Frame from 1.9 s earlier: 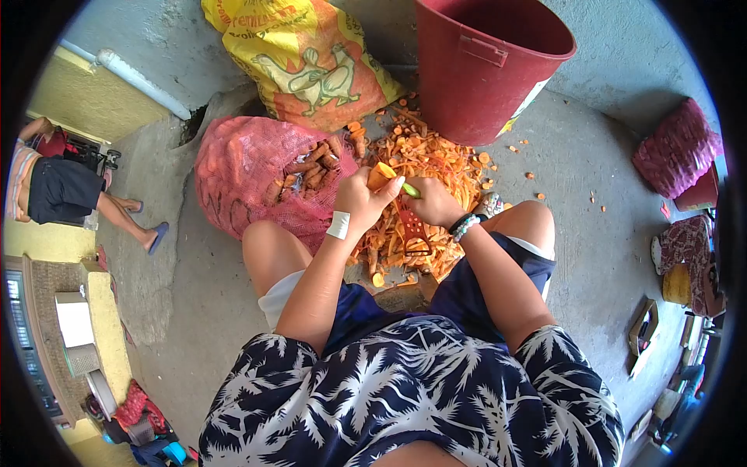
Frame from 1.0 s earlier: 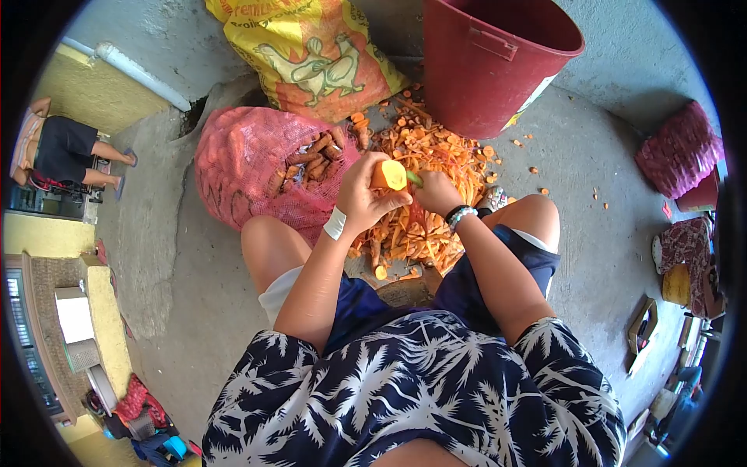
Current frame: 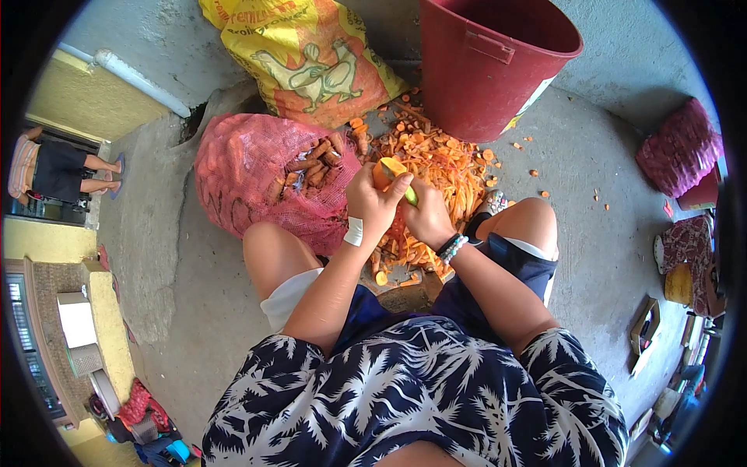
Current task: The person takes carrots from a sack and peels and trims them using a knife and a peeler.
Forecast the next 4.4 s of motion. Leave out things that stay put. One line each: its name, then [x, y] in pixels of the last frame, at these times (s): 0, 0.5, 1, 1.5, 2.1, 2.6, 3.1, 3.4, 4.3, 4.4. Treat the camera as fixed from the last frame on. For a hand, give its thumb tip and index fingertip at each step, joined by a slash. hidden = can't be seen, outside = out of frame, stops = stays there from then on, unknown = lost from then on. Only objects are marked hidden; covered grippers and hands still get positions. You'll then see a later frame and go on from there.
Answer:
knife with yellow-green handle: [407, 191] [416, 179] [416, 174] [415, 174] [401, 187] [412, 184] [415, 180] [416, 178] [420, 172] [420, 173]
orange plastic peeler: hidden [413, 215] [409, 210] [408, 211] [393, 211] [411, 214] [423, 221] [422, 215] [419, 209] [419, 209]
peeled carrot: [389, 173] [373, 184] [373, 186] [363, 183] [372, 167] [388, 177] [380, 183] [382, 174] [366, 165] [364, 163]
left hand: [410, 175]/[388, 170] [341, 165]/[383, 181] [328, 165]/[383, 173] [372, 187]/[375, 190] [370, 165]/[379, 169] [408, 185]/[398, 193] [399, 201]/[396, 177] [386, 181]/[376, 156] [366, 172]/[353, 152] [364, 172]/[350, 155]
right hand: [403, 199]/[408, 195] [419, 190]/[423, 193] [415, 183]/[417, 182] [414, 184]/[417, 179] [402, 195]/[406, 187] [410, 193]/[411, 185] [423, 191]/[426, 188] [423, 187]/[425, 185] stops

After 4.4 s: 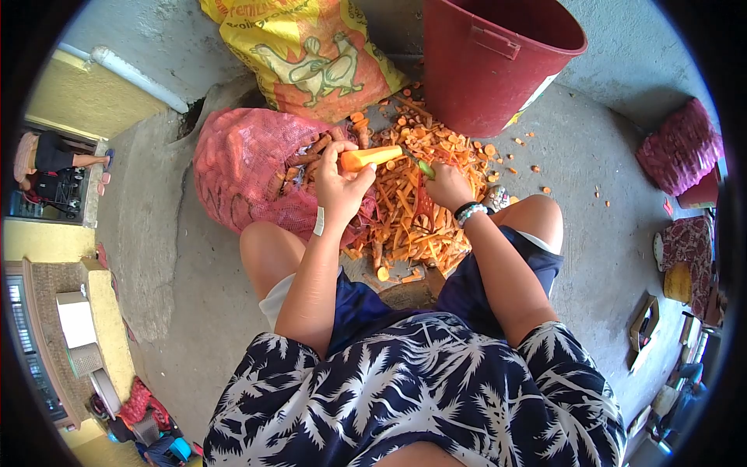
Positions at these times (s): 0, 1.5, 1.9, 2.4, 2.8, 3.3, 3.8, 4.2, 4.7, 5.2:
knife with yellow-green handle: [425, 168] [392, 184] [369, 186] [394, 184] [389, 179] [400, 194] [398, 188] [396, 183] stops
orange plastic peeler: [424, 204] [404, 217] [385, 218] [402, 210] [395, 214] [391, 226] [420, 245] [378, 221] [374, 228] [382, 221]
long tapered carrot: hidden hidden hidden hidden [298, 158] [348, 186] [359, 161] [336, 156] [342, 164] [352, 166]
left hand: [370, 167]/[356, 150] [345, 231]/[334, 222] [317, 181]/[315, 182] [320, 170]/[312, 169] [279, 165]/[287, 160] [353, 210]/[346, 202] [370, 173]/[368, 178] [333, 155]/[336, 149] [345, 165]/[345, 160] [348, 169]/[349, 165]
right hand: [431, 179]/[434, 176] [402, 191]/[406, 188] [379, 190]/[385, 187] [400, 188]/[404, 187] [394, 189]/[397, 188] [390, 207]/[392, 202] [410, 223]/[418, 221] [383, 199]/[385, 204] [376, 198]/[372, 199] [382, 197]/[381, 192]

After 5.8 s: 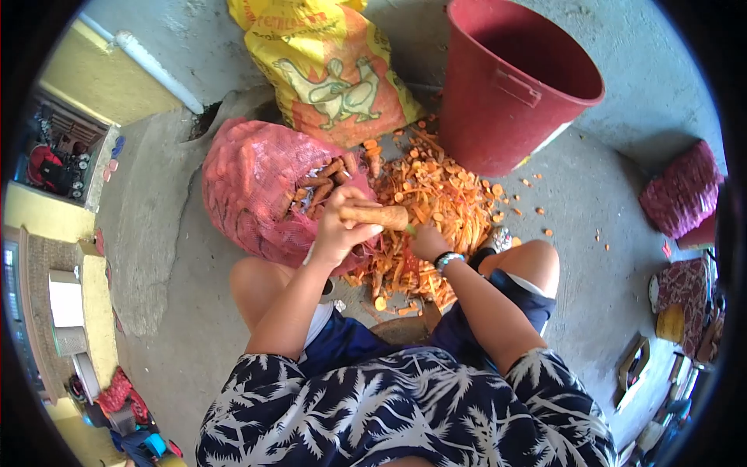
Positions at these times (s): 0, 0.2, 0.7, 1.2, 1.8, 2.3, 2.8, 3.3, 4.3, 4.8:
knife with yellow-green handle: [411, 229] [445, 192] [432, 156] [424, 156] [429, 145] [429, 142] [435, 137] [431, 150] [425, 146] [457, 135]
orange plastic peeler: [411, 259] [405, 206] [399, 175] [390, 175] [390, 167] [394, 168] [400, 155] [390, 170] [394, 165] [418, 144]
long tapered carrot: [376, 216] [331, 184] [373, 198] [363, 184] [367, 179] [374, 179] [376, 184] [364, 181] [375, 185] [360, 185]
left hand: [379, 227]/[368, 199] [317, 187]/[331, 175] [363, 181]/[376, 180] [352, 173]/[368, 167] [356, 173]/[370, 168] [363, 170]/[378, 166] [358, 173]/[373, 167] [354, 173]/[369, 163] [359, 171]/[378, 169] [343, 170]/[367, 172]
right hand: [411, 241]/[416, 237] [424, 193]/[421, 193] [407, 166]/[413, 162] [397, 171]/[401, 167] [398, 159]/[401, 152] [402, 159]/[403, 156] [408, 150]/[409, 143] [399, 160]/[402, 151] [399, 158]/[402, 147] [426, 143]/[431, 136]

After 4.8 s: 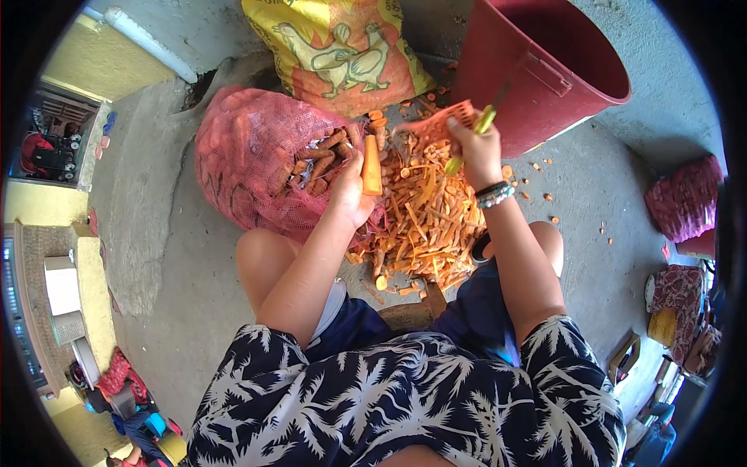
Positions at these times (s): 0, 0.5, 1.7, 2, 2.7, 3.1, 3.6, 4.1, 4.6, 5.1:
knife with yellow-green handle: [484, 119] [476, 117] [491, 108] [464, 129] [456, 133] [504, 111] [490, 124] [460, 134] [500, 114] [455, 139]
orange plastic peeler: [439, 124] [436, 122] [459, 112] [418, 149] [417, 155] [467, 112] [444, 129] [420, 150] [465, 115] [415, 151]
long tapered carrot: [371, 166] [390, 173] [401, 188] [377, 169] [392, 183] [405, 173] [381, 165] [382, 161] [402, 182] [381, 165]
left hand: [353, 148]/[379, 152] [375, 156]/[394, 155] [392, 168]/[409, 175] [366, 160]/[381, 157] [360, 153]/[391, 155] [385, 157]/[410, 185] [376, 151]/[390, 160] [356, 145]/[383, 149] [397, 164]/[413, 188] [365, 158]/[380, 160]
right hand: [449, 124]/[454, 116] [449, 116]/[458, 106] [463, 104]/[471, 96] [428, 142]/[432, 131] [424, 143]/[431, 127] [476, 106]/[484, 101] [457, 124]/[459, 119] [429, 143]/[433, 135] [473, 112]/[479, 108] [425, 146]/[429, 143]

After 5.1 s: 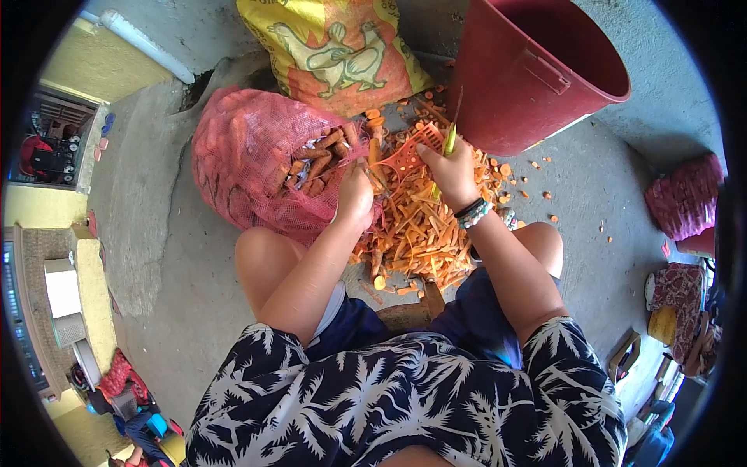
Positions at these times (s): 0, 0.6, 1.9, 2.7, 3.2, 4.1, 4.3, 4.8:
knife with yellow-green handle: [451, 139] [475, 121] [455, 136] [498, 113] [467, 165] [498, 113] [516, 112] [536, 116]
orange plastic peeler: [410, 152] [431, 128] [415, 153] [460, 118] [481, 178] [455, 122] [477, 106] [498, 98]
long tapered carrot: [376, 166] [378, 171] [384, 176] [401, 138] [406, 128] [422, 140] [424, 160] hidden
left hand: [360, 159]/[375, 161] [366, 156]/[384, 169] [361, 159]/[387, 180] [381, 201]/[380, 194] [396, 135]/[394, 121] [401, 124]/[426, 139] [402, 144]/[426, 168] outside
right hand: [420, 147]/[424, 143] [444, 121]/[447, 116] [422, 146]/[426, 136] [471, 112]/[477, 108] [485, 172]/[485, 171] [464, 117]/[470, 108] [486, 103]/[494, 94] [511, 97]/[517, 99]

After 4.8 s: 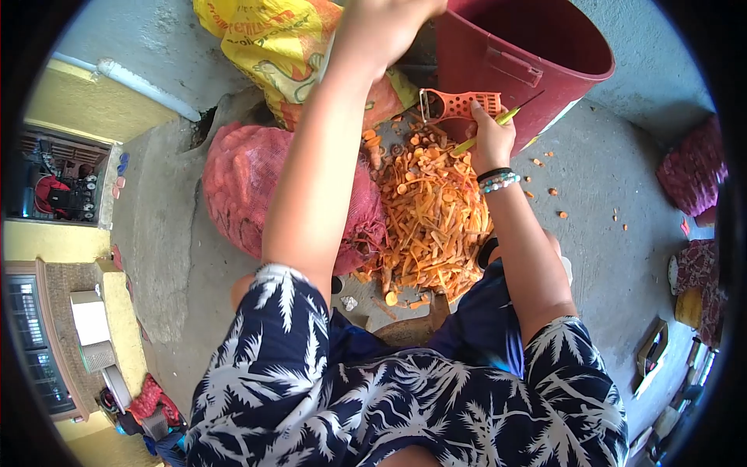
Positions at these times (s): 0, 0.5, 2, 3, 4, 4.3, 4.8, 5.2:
knife with yellow-green handle: [505, 117] [486, 137] [377, 191] [367, 176] [392, 184] [404, 148] [372, 174] [373, 204]
orange plastic peeler: [463, 106] [452, 127] [383, 221] [369, 207] [410, 211] [398, 189] [363, 218] [373, 241]
short thick carrot: [375, 153] [371, 149] [343, 180] [336, 168] [334, 170] [331, 155] [321, 160] [326, 152]
left hand: outside [384, 152]/[376, 153] [363, 190]/[353, 178] [352, 173]/[343, 171] [326, 168]/[342, 162] [340, 168]/[338, 154] [330, 162]/[314, 154] [327, 153]/[317, 146]
right hand: [476, 102]/[483, 102] [464, 131]/[464, 131] [377, 202]/[378, 196] [366, 184]/[369, 180] [403, 191]/[410, 189] [398, 158]/[406, 159] [359, 192]/[355, 192] [369, 217]/[376, 221]

